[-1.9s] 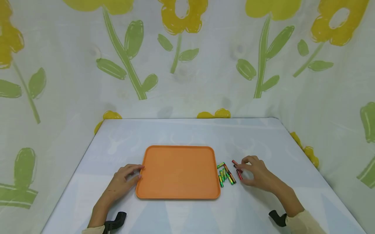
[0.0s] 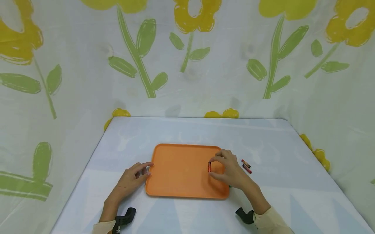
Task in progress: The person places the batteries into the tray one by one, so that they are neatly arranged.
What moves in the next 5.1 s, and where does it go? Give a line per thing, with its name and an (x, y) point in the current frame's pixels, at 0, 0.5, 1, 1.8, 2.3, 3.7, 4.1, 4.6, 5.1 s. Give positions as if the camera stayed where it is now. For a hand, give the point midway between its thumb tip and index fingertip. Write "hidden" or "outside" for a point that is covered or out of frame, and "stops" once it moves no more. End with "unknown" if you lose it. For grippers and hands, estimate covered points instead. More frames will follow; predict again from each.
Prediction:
red and black battery: (209, 167) (196, 165) (187, 165) (177, 164) (170, 163) (156, 164) stops
right hand: (208, 171) (195, 168) (185, 168) (174, 168) (168, 167) (153, 167) (153, 168) (169, 168) (188, 170)

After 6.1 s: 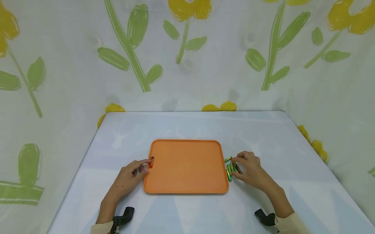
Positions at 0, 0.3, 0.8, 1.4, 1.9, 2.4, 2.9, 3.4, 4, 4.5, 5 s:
red and black battery: (240, 172) (240, 172) (242, 173) (238, 171) (226, 170) (213, 169) (203, 167) (190, 166) (178, 165) (171, 164) (164, 163)
right hand: (231, 170) (237, 173) (241, 174) (237, 174) (225, 173) (213, 173) (203, 170) (189, 169) (177, 168) (168, 166) (162, 165)

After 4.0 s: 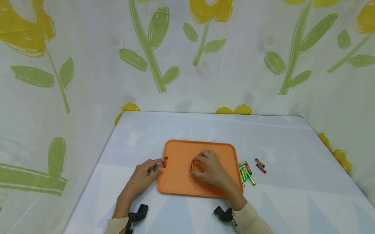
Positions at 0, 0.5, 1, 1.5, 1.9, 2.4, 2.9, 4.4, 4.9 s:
red and black battery: (192, 166) (185, 165) (178, 164) (174, 162) (170, 162) stops
right hand: (191, 169) (182, 167) (176, 166) (172, 164) (168, 164) (169, 164) (190, 164) (245, 170) (250, 170)

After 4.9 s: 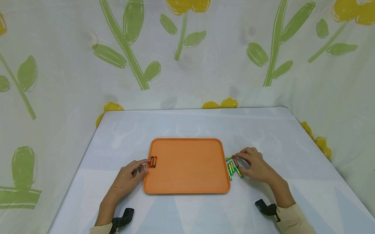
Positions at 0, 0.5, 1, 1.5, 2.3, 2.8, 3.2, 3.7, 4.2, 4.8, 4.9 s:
red and black battery: (236, 162) (235, 162) (237, 162) (231, 162) (205, 164) (191, 164) (183, 164) (175, 164) (164, 162) stops
right hand: (237, 164) (235, 164) (236, 164) (229, 165) (204, 168) (190, 167) (181, 167) (172, 166) (162, 165) (159, 163) (158, 163)

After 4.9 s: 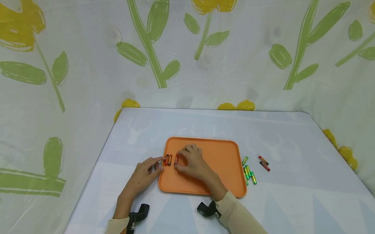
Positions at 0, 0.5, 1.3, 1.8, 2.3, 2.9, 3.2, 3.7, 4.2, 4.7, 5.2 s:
red and black battery: (265, 166) (265, 166) (265, 166) (265, 166) (265, 166) (265, 166) (265, 166) (266, 165) (278, 173) (279, 174) (275, 173)
right hand: (174, 162) (174, 162) (194, 166) (213, 167) (236, 167) (260, 165) (265, 166) (267, 166) (275, 169) (279, 174) (275, 174)

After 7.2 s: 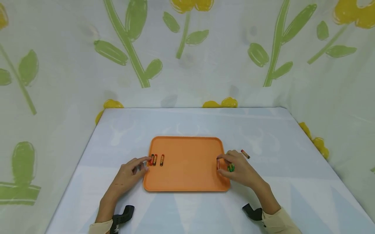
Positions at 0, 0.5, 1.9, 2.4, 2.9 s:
red and black battery: (218, 164) (204, 165) (176, 160) (169, 160) (167, 160)
right hand: (217, 167) (202, 168) (174, 163) (167, 162) (166, 162)

